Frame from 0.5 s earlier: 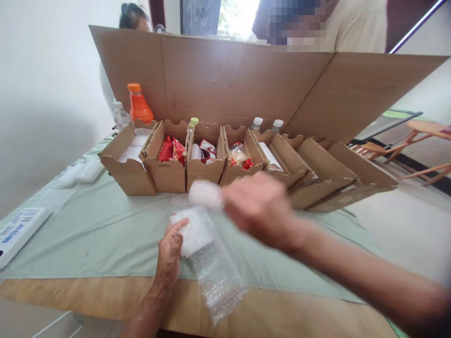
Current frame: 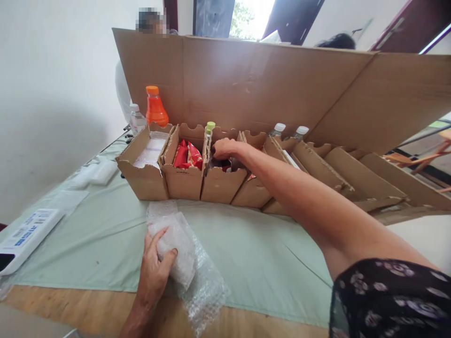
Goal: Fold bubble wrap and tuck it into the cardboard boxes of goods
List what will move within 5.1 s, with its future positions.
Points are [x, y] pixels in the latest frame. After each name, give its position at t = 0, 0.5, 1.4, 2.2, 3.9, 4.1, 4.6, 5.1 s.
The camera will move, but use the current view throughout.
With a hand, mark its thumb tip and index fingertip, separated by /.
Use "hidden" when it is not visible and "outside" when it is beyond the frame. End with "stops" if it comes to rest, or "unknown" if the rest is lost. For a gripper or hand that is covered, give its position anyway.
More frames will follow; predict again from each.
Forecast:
bunch of folded bubble wrap pieces: [175, 246] [162, 241] [168, 245] [118, 250] [105, 169] [99, 181] stops
long bubble wrap sheet: [199, 282] [199, 282] [199, 282] [199, 282] [234, 240] [233, 242] [196, 291] [120, 206]
left hand: [170, 242]/[167, 228] [160, 238]/[166, 234] [168, 237]/[163, 231] [115, 244]/[103, 231] [123, 171]/[114, 158] [112, 166]/[100, 153] [179, 320]/[180, 259] unknown
right hand: [218, 156]/[214, 152] [186, 257]/[180, 259] [195, 166]/[190, 171] [151, 149]/[148, 148] [238, 248]/[245, 250] [239, 248]/[244, 249] [199, 298]/[193, 286] [189, 257]/[187, 254]

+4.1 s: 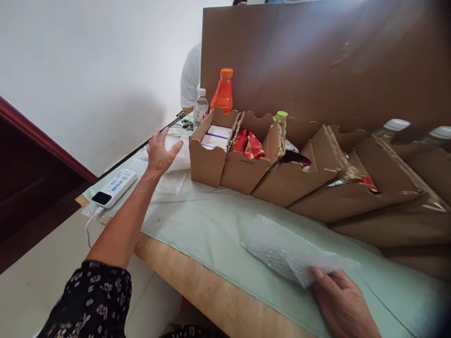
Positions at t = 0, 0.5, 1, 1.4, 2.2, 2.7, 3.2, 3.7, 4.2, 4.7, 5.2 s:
cardboard box of red and pink snack packets: outside outside outside outside outside outside outside hidden outside [367, 268] [359, 264]
long bubble wrap sheet: [292, 253] [247, 281] [186, 184] [155, 134] hidden hidden hidden hidden hidden hidden hidden
left hand: [182, 146]/[173, 133] [244, 306]/[242, 249] unknown
right hand: [306, 263]/[308, 267] [273, 297]/[256, 280] [247, 250]/[239, 246] [245, 250]/[237, 248] [267, 281]/[258, 275] outside outside unknown

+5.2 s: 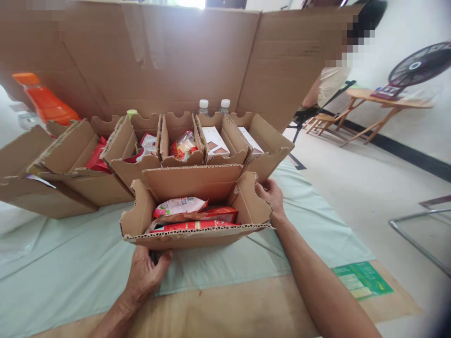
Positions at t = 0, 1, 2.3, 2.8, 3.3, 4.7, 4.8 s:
cardboard box of red and pink snack packets: [197, 209] [203, 199] [202, 195] stops
rectangular bubble wrap pouch: hidden hidden hidden outside outside [190, 302] [190, 305]
left hand: [167, 247]/[163, 234] [165, 240]/[161, 230] [54, 243]/[31, 221] outside outside outside/[141, 333] outside
right hand: [253, 182]/[257, 182] [242, 213]/[234, 211] unknown

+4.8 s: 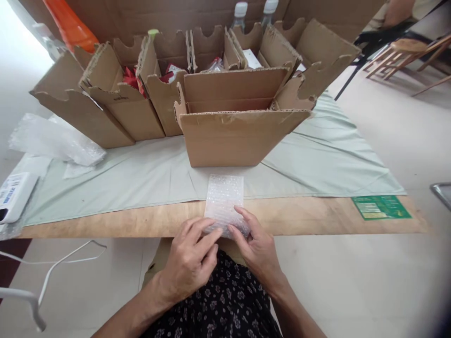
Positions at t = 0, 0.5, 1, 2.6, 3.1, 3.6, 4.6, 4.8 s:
cardboard box of red and pink snack packets: [237, 120] [237, 120] [237, 120] [239, 124] [233, 118] [235, 105] [279, 147] [379, 178]
rectangular bubble wrap pouch: [225, 204] [226, 201] [226, 197] [272, 88] [256, 94] [243, 98] stops
left hand: [210, 240]/[223, 228] [214, 228]/[225, 227] [218, 207]/[221, 201] [205, 157]/[213, 152] [204, 159]/[212, 151] [197, 154]/[164, 119] [228, 178]/[212, 149] [278, 177]/[275, 136]
right hand: [233, 224]/[232, 206] [241, 231]/[229, 225] [240, 215]/[232, 209] [299, 84]/[293, 90] unknown

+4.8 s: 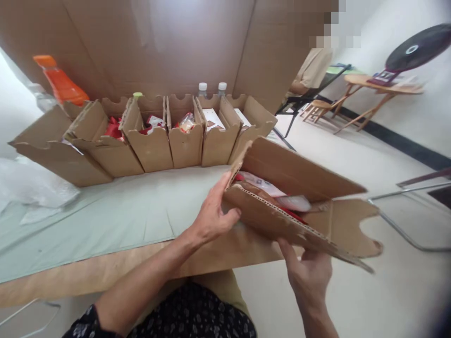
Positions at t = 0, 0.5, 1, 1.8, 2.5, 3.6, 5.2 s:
cardboard box of red and pink snack packets: [296, 208] [297, 211] [358, 230] [292, 139] hidden [277, 133] hidden
cardboard box holding a white carton: [252, 122] [252, 122] [252, 122] [252, 122] [252, 122] [340, 236] [181, 164]
left hand: [235, 209]/[230, 176] [231, 212]/[230, 186] [231, 214]/[234, 195] [242, 226]/[241, 208] [244, 227]/[241, 207] [246, 225]/[240, 190] [166, 239]/[170, 230]

